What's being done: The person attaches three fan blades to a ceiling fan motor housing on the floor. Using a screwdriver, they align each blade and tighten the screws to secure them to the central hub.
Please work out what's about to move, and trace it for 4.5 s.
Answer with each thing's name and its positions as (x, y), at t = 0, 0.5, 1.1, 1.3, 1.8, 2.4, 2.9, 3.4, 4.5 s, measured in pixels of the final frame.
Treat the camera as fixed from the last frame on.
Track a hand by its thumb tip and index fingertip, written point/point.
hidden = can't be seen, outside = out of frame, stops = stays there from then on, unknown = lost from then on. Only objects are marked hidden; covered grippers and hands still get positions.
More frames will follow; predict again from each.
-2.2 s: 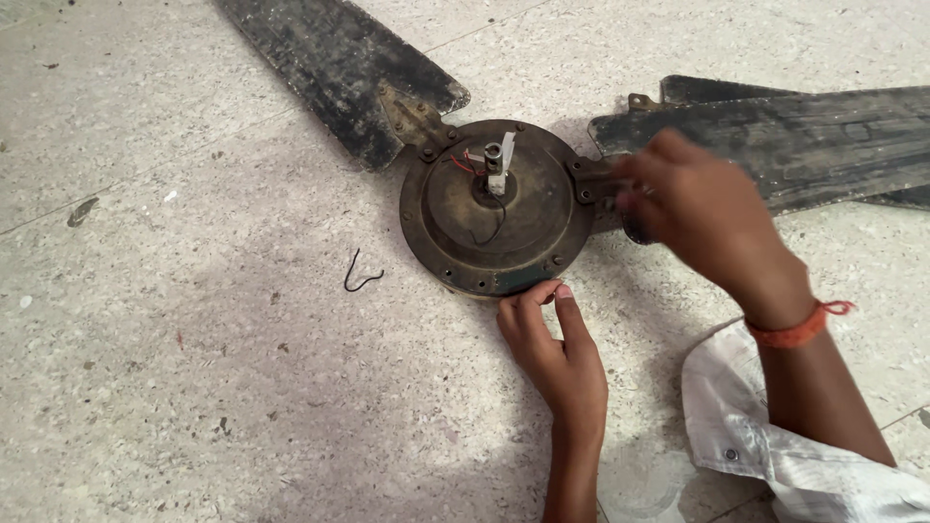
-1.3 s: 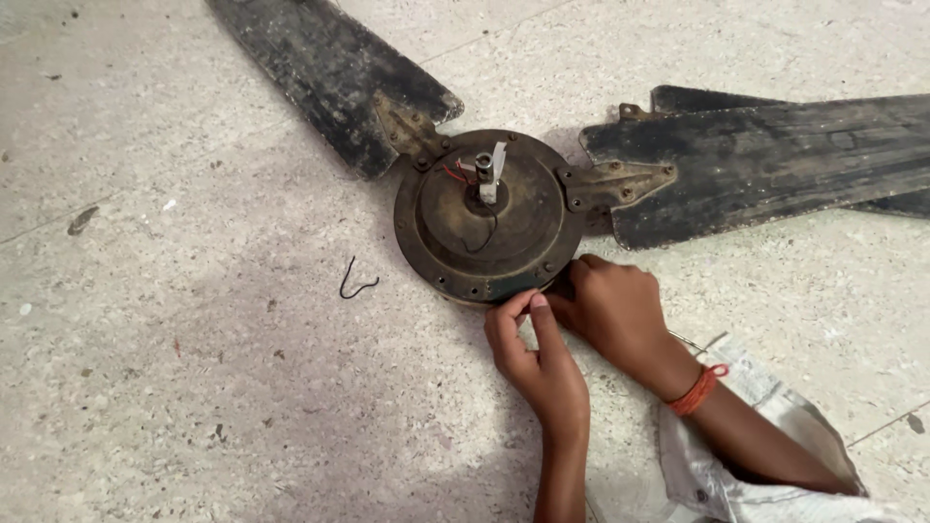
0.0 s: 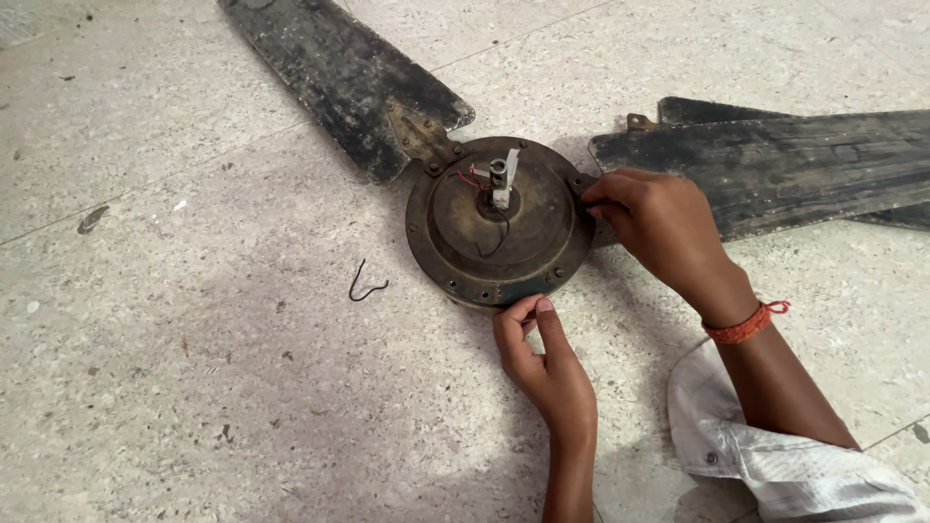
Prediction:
right hand: (597, 207)/(590, 200) (593, 206)/(591, 204) (587, 207)/(590, 202) (583, 218)/(591, 203) (621, 183)/(616, 178) (664, 139)/(672, 162) (648, 149)/(647, 148) (627, 149)/(655, 115) (655, 108)/(679, 113)

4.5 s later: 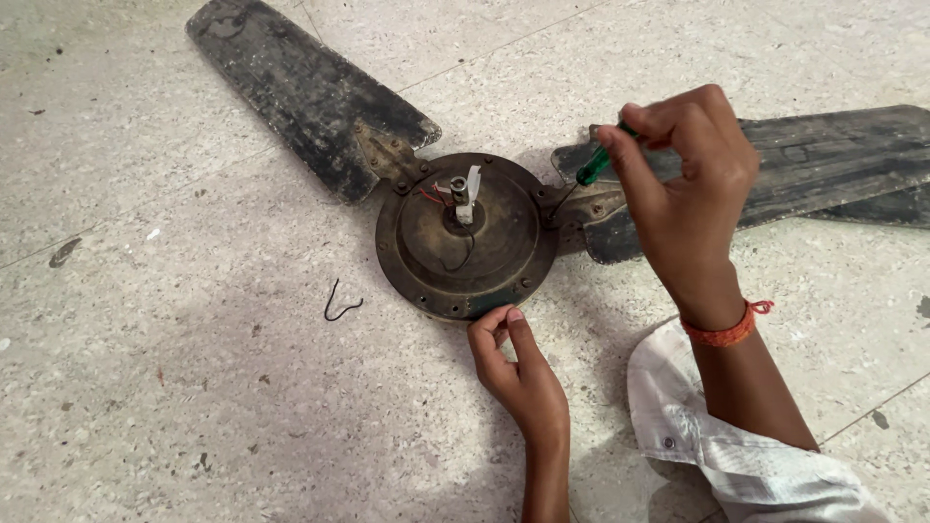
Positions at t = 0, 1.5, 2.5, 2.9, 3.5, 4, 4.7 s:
right hand: (602, 124)/(625, 128) (597, 127)/(634, 132) (604, 135)/(624, 140) (600, 134)/(627, 130) (590, 145)/(610, 131) (578, 145)/(597, 135) (598, 143)/(618, 144)

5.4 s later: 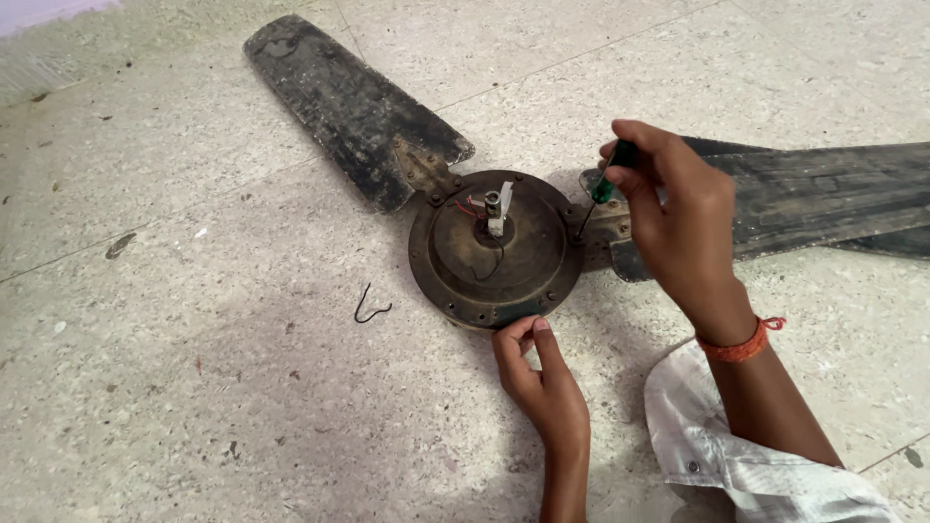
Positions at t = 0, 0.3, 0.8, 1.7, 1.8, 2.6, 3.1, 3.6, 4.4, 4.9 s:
green-handled screwdriver: (603, 190) (606, 195) (595, 195) (614, 190) (614, 187) (613, 190) (593, 198) (597, 194) (620, 184) (588, 179)
right hand: (608, 163)/(616, 125) (602, 169)/(644, 155) (598, 169)/(616, 154) (614, 163)/(647, 147) (615, 165)/(640, 144) (601, 166)/(617, 119) (583, 184)/(594, 150) (577, 183)/(595, 150) (599, 135)/(651, 139) (585, 137)/(577, 115)

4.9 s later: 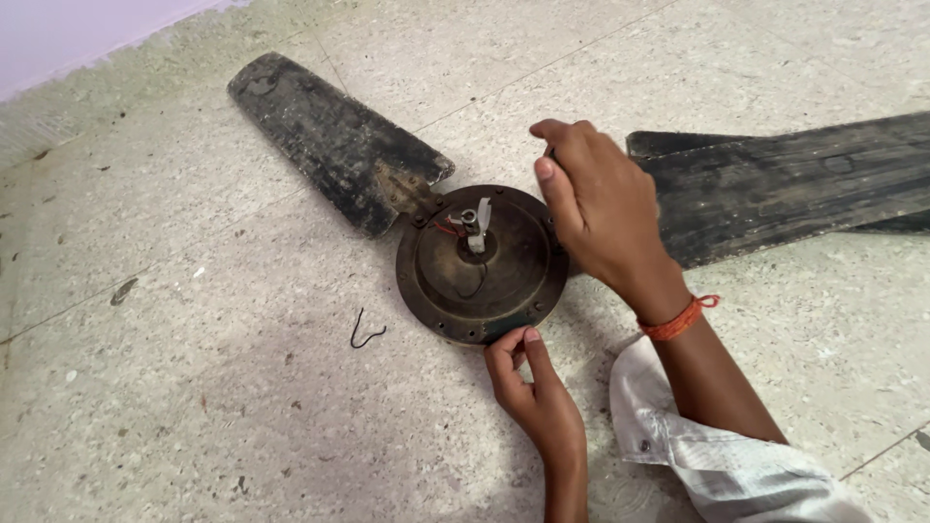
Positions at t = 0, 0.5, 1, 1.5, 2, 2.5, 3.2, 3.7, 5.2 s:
green-handled screwdriver: (557, 193) (568, 188) (568, 193) (571, 189) (576, 184) (561, 191) (555, 193) (568, 183) (570, 183)
right hand: (548, 153)/(540, 131) (554, 156)/(549, 114) (567, 169)/(549, 141) (549, 168)/(571, 131) (554, 159)/(579, 118) (554, 166)/(536, 123) (548, 161)/(539, 130) (547, 155)/(564, 108) (573, 152)/(564, 106)

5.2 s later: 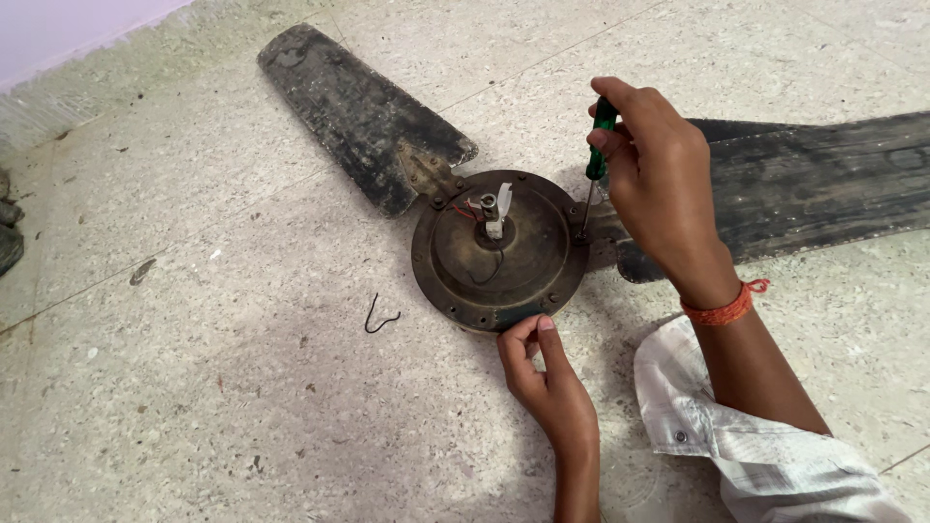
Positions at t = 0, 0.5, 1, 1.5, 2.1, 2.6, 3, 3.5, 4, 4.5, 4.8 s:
green-handled screwdriver: (596, 166) (594, 168) (599, 172) (591, 179) (588, 183) (617, 177) (611, 185) (593, 187) (573, 174) (550, 174) (572, 154)
small dark screw: (581, 237) (579, 238) (580, 238) (583, 237) (582, 240) (581, 242) (579, 259) (582, 255) (579, 235) (576, 217) (574, 207)
left hand: (544, 323)/(548, 320) (539, 324)/(542, 319) (539, 323)/(544, 321) (544, 324)/(545, 321) (547, 324)/(549, 322) (544, 325)/(546, 323) (499, 329)/(459, 333) (500, 321)/(504, 323) (494, 321)/(484, 323) (518, 316)/(505, 320) (515, 317)/(504, 321)
right hand: (600, 132)/(592, 83) (585, 132)/(604, 91) (587, 140)/(595, 101) (584, 140)/(600, 126) (561, 144)/(564, 134) (609, 113)/(614, 119) (605, 114)/(610, 119) (563, 139)/(568, 137) (537, 141)/(540, 139) (527, 122)/(523, 161) (569, 82)/(559, 120)

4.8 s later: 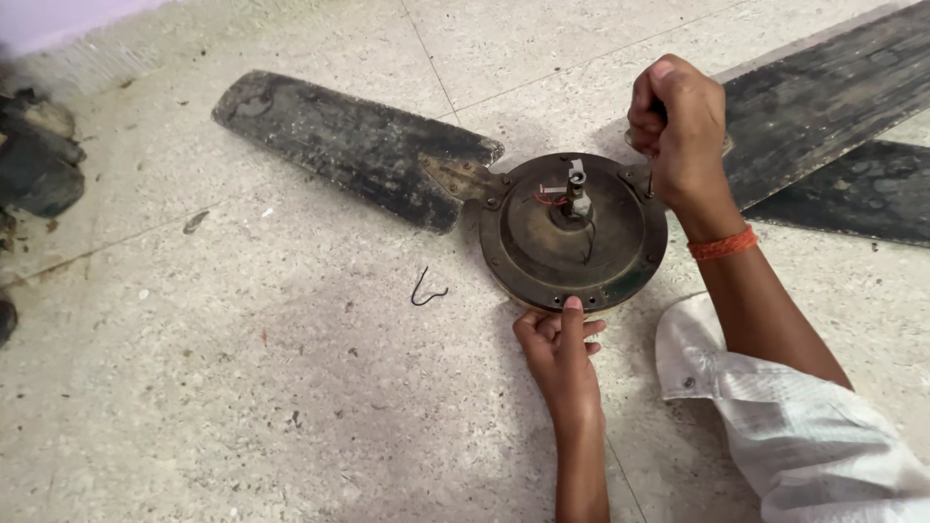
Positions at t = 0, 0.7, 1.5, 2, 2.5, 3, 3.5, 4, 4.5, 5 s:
green-handled screwdriver: (654, 145) (687, 137) (670, 138) (679, 138) (696, 132) (715, 129) (659, 149) (663, 140) stops
right hand: (663, 73)/(646, 110) (719, 55)/(699, 31) (678, 116)/(661, 80) (690, 107)/(682, 72) (688, 95)/(717, 62) (696, 116)/(741, 71) (716, 124)/(675, 110) (691, 115)/(680, 99) (684, 118)/(697, 93) (687, 122)/(717, 102)

